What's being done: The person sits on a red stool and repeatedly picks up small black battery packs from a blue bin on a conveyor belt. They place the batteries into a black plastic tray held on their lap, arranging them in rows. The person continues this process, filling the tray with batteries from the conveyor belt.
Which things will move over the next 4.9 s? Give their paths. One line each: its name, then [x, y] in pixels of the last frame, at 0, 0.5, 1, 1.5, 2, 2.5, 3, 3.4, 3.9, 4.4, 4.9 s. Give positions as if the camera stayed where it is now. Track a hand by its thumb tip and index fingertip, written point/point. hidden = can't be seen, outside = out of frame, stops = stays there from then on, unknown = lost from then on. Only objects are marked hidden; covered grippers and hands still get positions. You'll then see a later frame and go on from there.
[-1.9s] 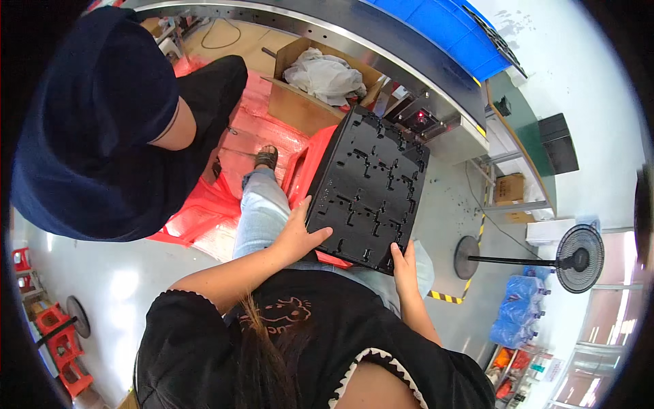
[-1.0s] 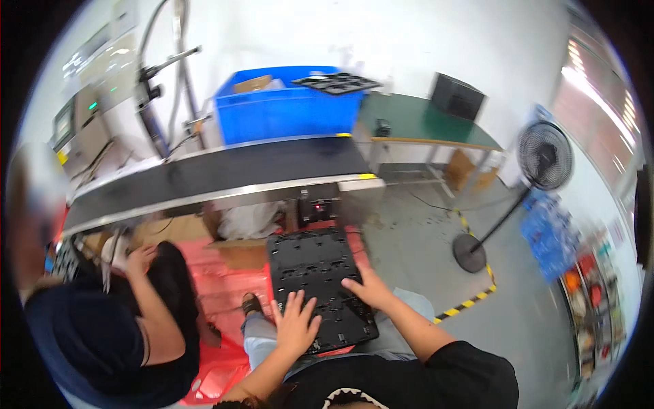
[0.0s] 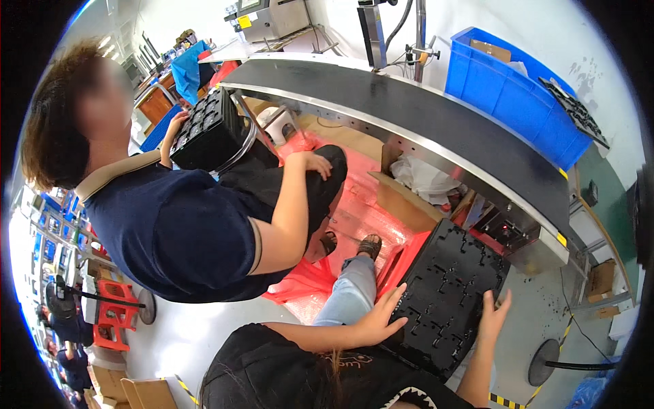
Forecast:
stack of black plastic trays: [446, 300] [443, 299] [448, 297] [446, 310] [437, 309] [425, 314] [423, 333] [418, 334] [410, 333] [408, 333] [474, 385]
black plastic tray: [448, 297] [445, 296] [449, 292] [449, 300] [442, 302] [427, 311] [420, 338] [415, 338] [410, 332] [407, 333] [471, 385]
left hand: [406, 320]/[402, 284] [406, 318]/[404, 281] [400, 316]/[385, 282] [408, 289]/[385, 294] [411, 253]/[406, 249] [369, 267]/[373, 275] [380, 273]/[382, 282] [381, 263]/[382, 271] [386, 252]/[386, 259] [397, 248]/[398, 256] [503, 309]/[497, 315]
right hand: [489, 293]/[507, 289] [508, 255]/[493, 251] [507, 254]/[488, 250] [523, 292]/[512, 280] [494, 364]/[481, 356] [497, 310]/[481, 308] [494, 310]/[480, 310] [486, 317]/[472, 315] [473, 337]/[461, 332] [472, 349]/[462, 341] outside

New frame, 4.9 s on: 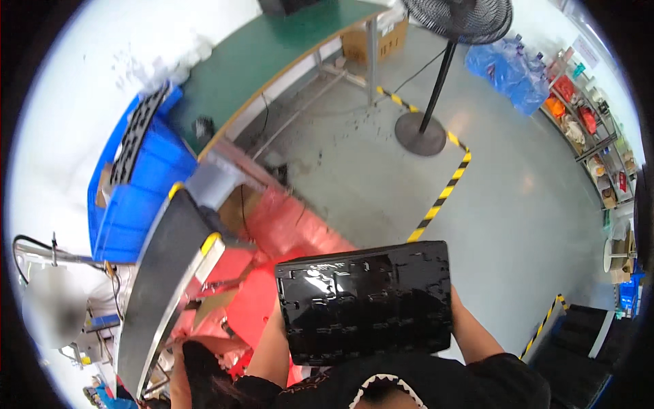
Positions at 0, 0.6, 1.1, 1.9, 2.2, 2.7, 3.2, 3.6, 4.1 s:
stack of black plastic trays: [365, 304] [466, 240] [362, 117] [314, 60] [315, 54] [313, 14] outside outside outside
black plastic tray: [365, 306] [467, 239] [364, 122] [316, 76] [315, 54] [318, 22] outside outside [208, 136]
left hand: [292, 268]/[303, 268] [403, 189]/[410, 194] [292, 99]/[300, 102] [252, 73]/[248, 80] [239, 37]/[245, 50] [278, 31]/[271, 40] [314, 7]/[298, 20] outside [257, 122]/[236, 137]
right hand: [430, 270]/[417, 269] [535, 245]/[524, 236] [424, 108]/[413, 106] [359, 37]/[346, 35] [379, 38]/[373, 49] [369, 5]/[374, 13] outside outside [243, 57]/[231, 77]

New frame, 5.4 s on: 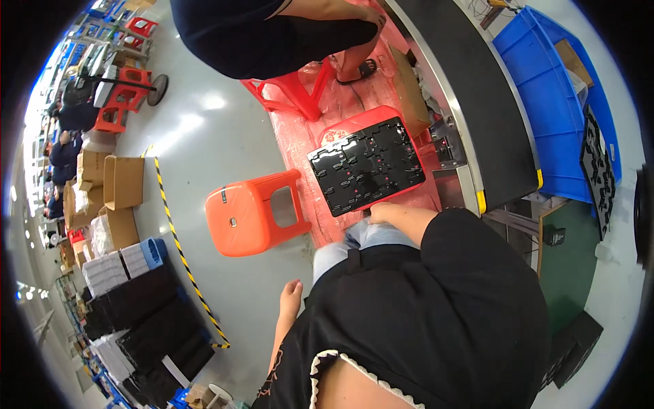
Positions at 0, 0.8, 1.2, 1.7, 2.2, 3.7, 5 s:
orange-red plastic stool: [250, 215] [265, 176] [298, 196] [249, 200] [275, 179] hidden [308, 177]
left hand: [300, 282]/[298, 279] [260, 128]/[258, 127] [352, 133]/[361, 119] [371, 136]/[385, 121] [365, 138]/[379, 121] [316, 155]/[335, 159] [345, 170]/[358, 163]
right hand: [366, 227]/[375, 216] [339, 223]/[343, 224] [294, 229]/[296, 228] [247, 215]/[246, 217] [274, 190]/[278, 190] [335, 189]/[341, 183] [499, 86]/[510, 88]

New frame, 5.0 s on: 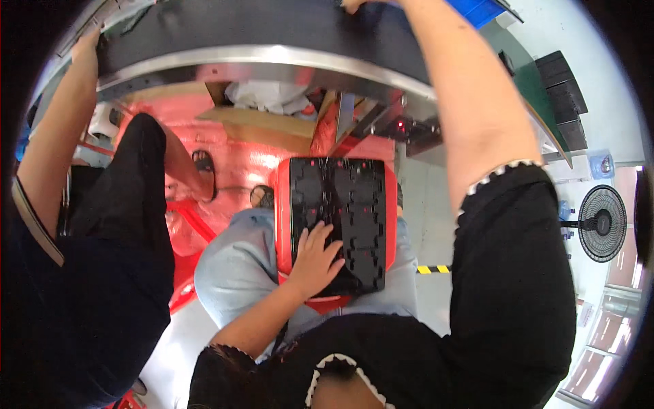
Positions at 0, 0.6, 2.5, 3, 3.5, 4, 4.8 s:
small black battery pack: [345, 4] [316, 182] [325, 192] stops
small black battery pack: hidden hidden [397, 14] [389, 120] [377, 200] [370, 193] [370, 193]
small black battery pack: hidden hidden outside [341, 67] [395, 171] [338, 190] [342, 191]
left hand: [341, 262]/[339, 242] [341, 268]/[344, 240] [334, 195]/[331, 185] [323, 8]/outside [382, 189]/[429, 134] [332, 207]/[353, 179] [348, 196]/[353, 183]
right hand: [347, 11]/[348, 2] [321, 196]/[300, 159] [392, 21]/outside [459, 39]/[458, 20] [370, 191]/[373, 179] [362, 244]/[373, 220] [428, 66]/[427, 44]

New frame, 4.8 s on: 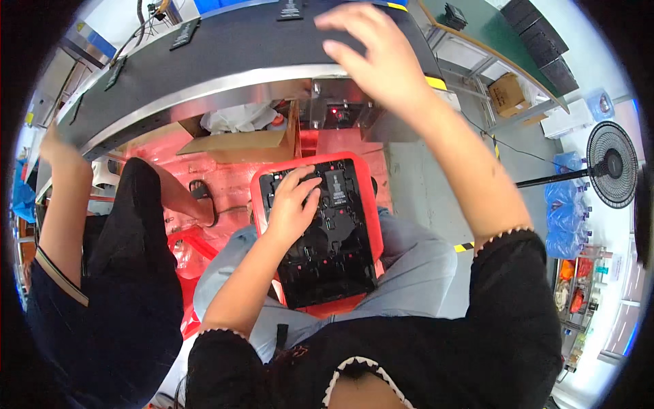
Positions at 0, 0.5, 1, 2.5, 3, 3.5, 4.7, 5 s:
small black battery pack: [291, 8] [349, 15] [322, 236] stops
small black battery pack: [185, 35] [229, 17] hidden [296, 240] stops
small black battery pack: [115, 73] hidden hidden [341, 85] [342, 227] [347, 229] stops
left hand: [315, 194]/[317, 180] [217, 32]/outside [266, 55]/outside [209, 35]/[227, 5] [265, 144]/[270, 79] [311, 294]/[311, 265] unknown
right hand: [331, 44]/[323, 23] outside [318, 232]/[310, 226] [363, 79]/[352, 65] [343, 217]/[338, 209] [347, 209]/[341, 193] [406, 71]/[390, 42] [357, 255]/[349, 246]

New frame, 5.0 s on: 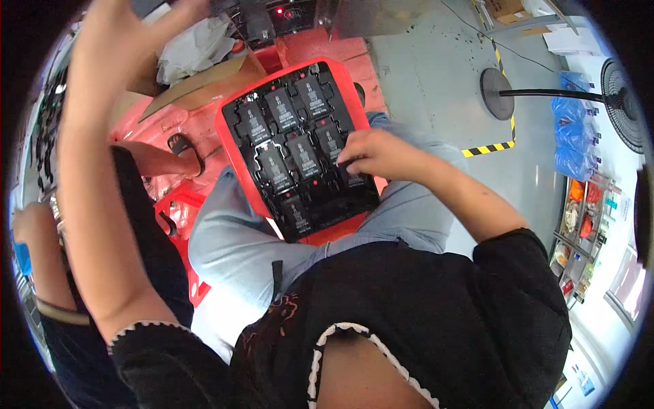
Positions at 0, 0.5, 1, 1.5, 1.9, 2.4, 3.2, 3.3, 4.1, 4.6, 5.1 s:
black plastic tray: [46, 148] [46, 148] [46, 148] [117, 53] outside [264, 159] [302, 147] [304, 148] stops
small black battery pack: [353, 174] [352, 185] [351, 187] [350, 199] [350, 199] hidden hidden hidden hidden hidden hidden
small black battery pack: hidden hidden hidden hidden hidden outside outside outside outside [289, 68] [290, 106]
small black battery pack: hidden hidden hidden hidden hidden hidden hidden hidden outside outside [257, 117]
left hand: [176, 45]/outside [320, 206]/[319, 171] [325, 208]/[326, 175] [301, 219]/[283, 189] [288, 202]/[249, 177] [227, 218]/[219, 203] [266, 182]/[259, 180] [266, 184]/[259, 183] unknown
right hand: [348, 172]/[337, 163] [353, 174]/[343, 167] [362, 173]/[346, 163] [368, 136]/[353, 118] [336, 35]/[295, 6] [284, 249]/[261, 241] [340, 153]/[360, 139] [341, 157]/[361, 141] unknown

